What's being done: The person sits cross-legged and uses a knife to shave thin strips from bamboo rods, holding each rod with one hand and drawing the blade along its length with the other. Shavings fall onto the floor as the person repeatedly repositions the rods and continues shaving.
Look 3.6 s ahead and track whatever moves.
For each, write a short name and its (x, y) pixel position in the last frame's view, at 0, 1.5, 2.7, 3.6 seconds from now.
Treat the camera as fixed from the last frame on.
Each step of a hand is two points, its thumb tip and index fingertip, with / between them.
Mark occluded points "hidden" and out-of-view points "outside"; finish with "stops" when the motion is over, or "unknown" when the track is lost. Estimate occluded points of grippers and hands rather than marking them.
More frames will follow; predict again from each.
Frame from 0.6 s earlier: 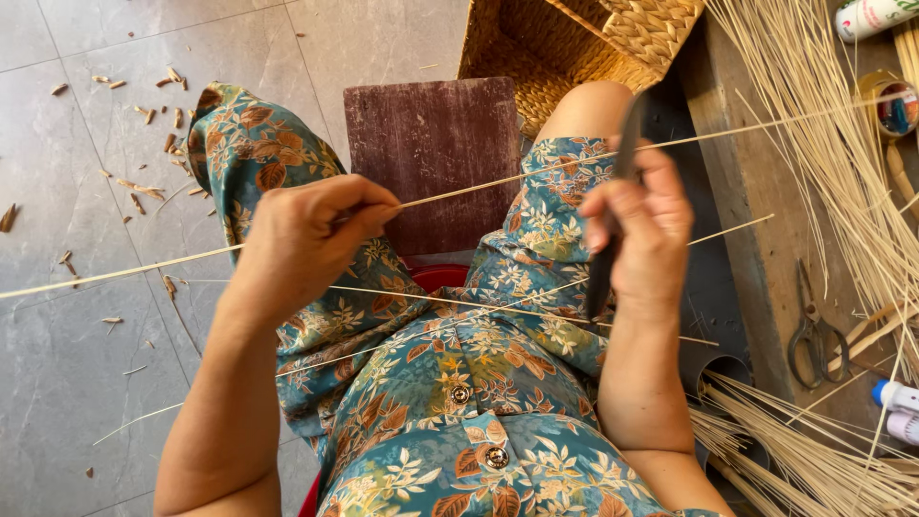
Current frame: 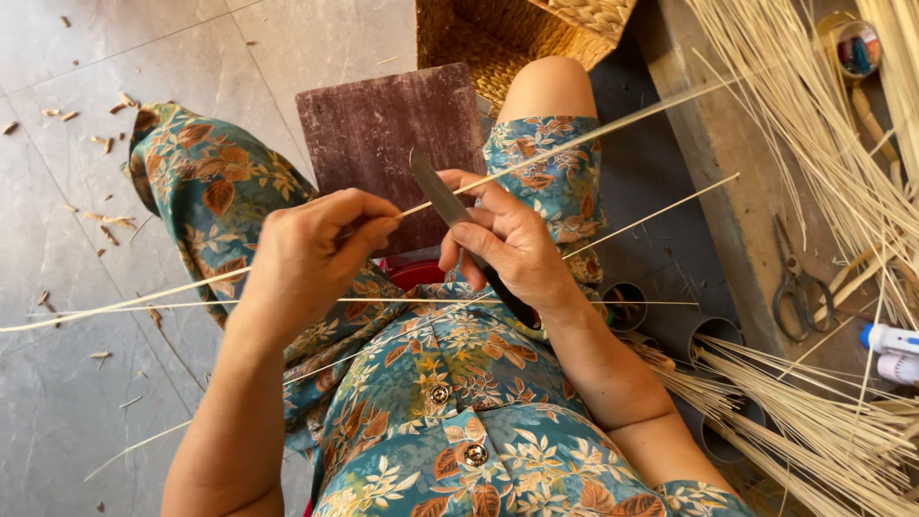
black-handled knife: (470, 234) (692, 226) (740, 104) outside
long thin bamboo strip: (416, 210) (387, 223) (372, 309) (367, 308)
left hand: (388, 224)/(388, 212) (255, 260)/(259, 249) (455, 309)/(470, 289) (455, 314)/(468, 309)
right hand: (458, 228)/(439, 182) (693, 206)/(679, 182) (731, 82)/(735, 68) (883, 10)/outside

